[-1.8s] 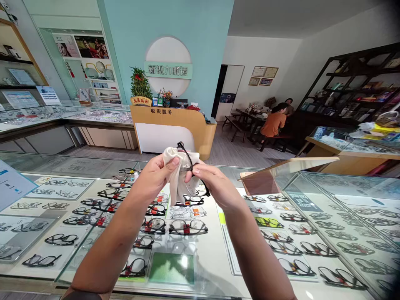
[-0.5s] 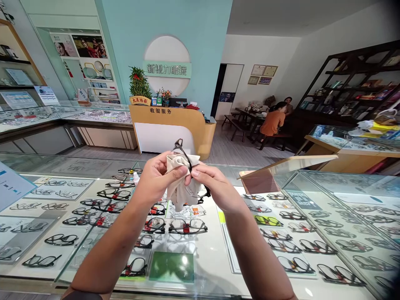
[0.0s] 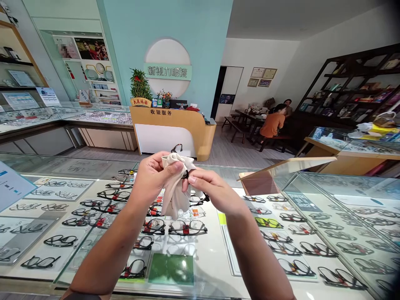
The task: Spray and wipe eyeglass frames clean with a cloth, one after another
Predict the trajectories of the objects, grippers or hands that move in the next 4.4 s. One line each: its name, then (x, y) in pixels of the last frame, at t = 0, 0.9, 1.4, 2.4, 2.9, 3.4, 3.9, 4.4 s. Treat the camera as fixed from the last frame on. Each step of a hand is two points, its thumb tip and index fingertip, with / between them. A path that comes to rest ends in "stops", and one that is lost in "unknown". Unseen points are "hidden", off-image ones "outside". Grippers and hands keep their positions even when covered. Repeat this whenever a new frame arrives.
beige cleaning cloth: (176, 182) (182, 174) (177, 174) (155, 170) (162, 174) (169, 182) (170, 187) (147, 171)
black-rimmed eyeglasses: (187, 173) (192, 167) (189, 170) (205, 166) (204, 177) (204, 185) (207, 187) (191, 161)
left hand: (183, 163)/(177, 166) (192, 164)/(185, 168) (193, 170)/(182, 167) (166, 159)/(161, 162) (184, 181)/(176, 159) (194, 197)/(183, 167) (199, 205)/(184, 176) (182, 179)/(152, 155)
right hand: (185, 176)/(184, 194) (192, 170)/(186, 186) (188, 174)/(185, 192) (207, 166)/(202, 183) (204, 177)/(204, 198) (205, 186)/(208, 209) (210, 180)/(208, 208) (206, 183)/(218, 149)

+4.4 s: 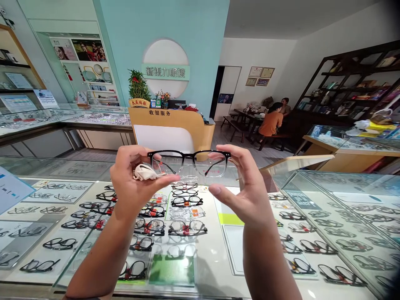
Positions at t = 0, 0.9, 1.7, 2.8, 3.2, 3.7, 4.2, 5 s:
beige cleaning cloth: (145, 172) (151, 170) (152, 170) stops
black-rimmed eyeglasses: (189, 161) (192, 154) (192, 153) (190, 154) (190, 154) stops
left hand: (181, 179)/(149, 156) (180, 170)/(153, 152) (180, 167)/(154, 151) (180, 167)/(158, 146) (179, 167)/(159, 143) (178, 163)/(158, 142) (178, 162)/(160, 146) (178, 164)/(156, 145)
right hand: (205, 183)/(216, 149) (209, 168)/(220, 149) (210, 168)/(221, 147) (206, 168)/(211, 151) (205, 169)/(210, 152) (205, 167)/(213, 153) (211, 164)/(221, 145) (208, 166)/(216, 144)

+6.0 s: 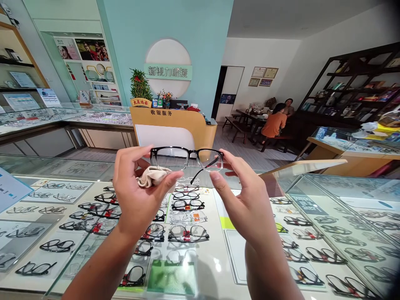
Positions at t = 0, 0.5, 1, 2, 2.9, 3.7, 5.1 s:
beige cleaning cloth: (153, 176) (154, 172) (155, 173) (155, 180) (160, 182) (159, 182) (161, 178)
black-rimmed eyeglasses: (193, 156) (192, 154) (189, 154) (197, 166) (199, 168) (198, 169) (192, 160)
left hand: (180, 171)/(155, 148) (180, 168)/(155, 142) (183, 169)/(151, 140) (185, 177)/(152, 146) (187, 180)/(153, 151) (188, 181)/(152, 149) (185, 168)/(165, 150)
right hand: (210, 173)/(216, 151) (211, 171)/(232, 145) (212, 171)/(227, 140) (248, 164)/(242, 155) (251, 165)/(242, 157) (247, 163)/(238, 156) (231, 157)/(228, 157)

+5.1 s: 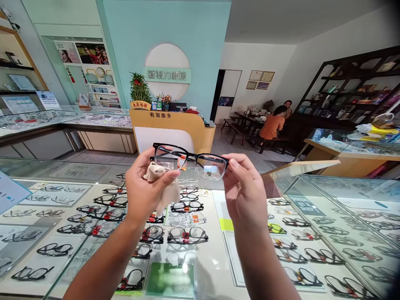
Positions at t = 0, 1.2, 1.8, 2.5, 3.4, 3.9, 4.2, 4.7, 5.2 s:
beige cleaning cloth: (161, 179) (169, 185) (161, 182) (162, 181) (162, 181) (158, 174) (162, 178) (163, 176) (177, 188)
black-rimmed eyeglasses: (191, 161) (198, 178) (185, 160) (185, 156) (182, 156) (187, 159) (193, 175) (196, 171) (190, 159)
left hand: (184, 169)/(165, 152) (197, 190)/(183, 164) (176, 169)/(154, 148) (174, 164)/(154, 148) (179, 167)/(148, 149) (181, 170)/(160, 145) (185, 180)/(176, 146) (186, 177)/(175, 145) (191, 173)/(191, 170)
right hand: (229, 158)/(225, 158) (202, 174)/(199, 185) (226, 158)/(211, 158) (230, 158)/(220, 153) (219, 160)/(209, 150) (219, 160)/(214, 153) (200, 173)/(198, 176) (198, 171)/(195, 175) (193, 175)/(185, 167)

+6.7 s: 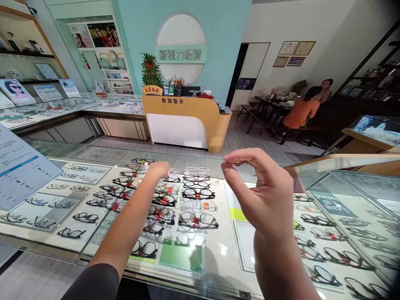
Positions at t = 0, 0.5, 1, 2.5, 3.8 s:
beige cleaning cloth: hidden hidden hidden (189, 164) (196, 176)
clear-framed eyeglasses: hidden hidden (173, 171) (205, 150) (204, 149)
left hand: (169, 177)/(166, 172) (170, 172)/(167, 167) (171, 170)/(167, 165) (202, 160)/(198, 164) (202, 156)/(199, 160)
right hand: (228, 164)/(225, 163) (228, 168)/(226, 170) (229, 169)/(226, 172) (242, 150)/(247, 137) (236, 165)/(240, 134)

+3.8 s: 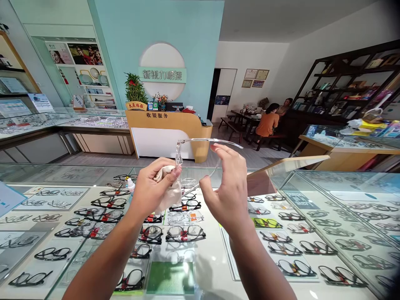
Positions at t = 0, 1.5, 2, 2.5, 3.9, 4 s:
beige cleaning cloth: (169, 187) (158, 176) (172, 225) stops
clear-framed eyeglasses: (182, 163) (196, 161) (197, 163) (197, 166) (191, 193) (191, 193)
small white spray bottle: (131, 186) (131, 186) (131, 186) (131, 186) (151, 194) (150, 196)
left hand: (181, 169)/(180, 173) (174, 171)/(167, 180) (193, 200)/(191, 200) unknown
right hand: (210, 174)/(209, 148) (185, 184)/(185, 171) (189, 182)/(189, 173) (192, 183)/(189, 176) (191, 197)/(187, 194) (190, 198)/(186, 196)

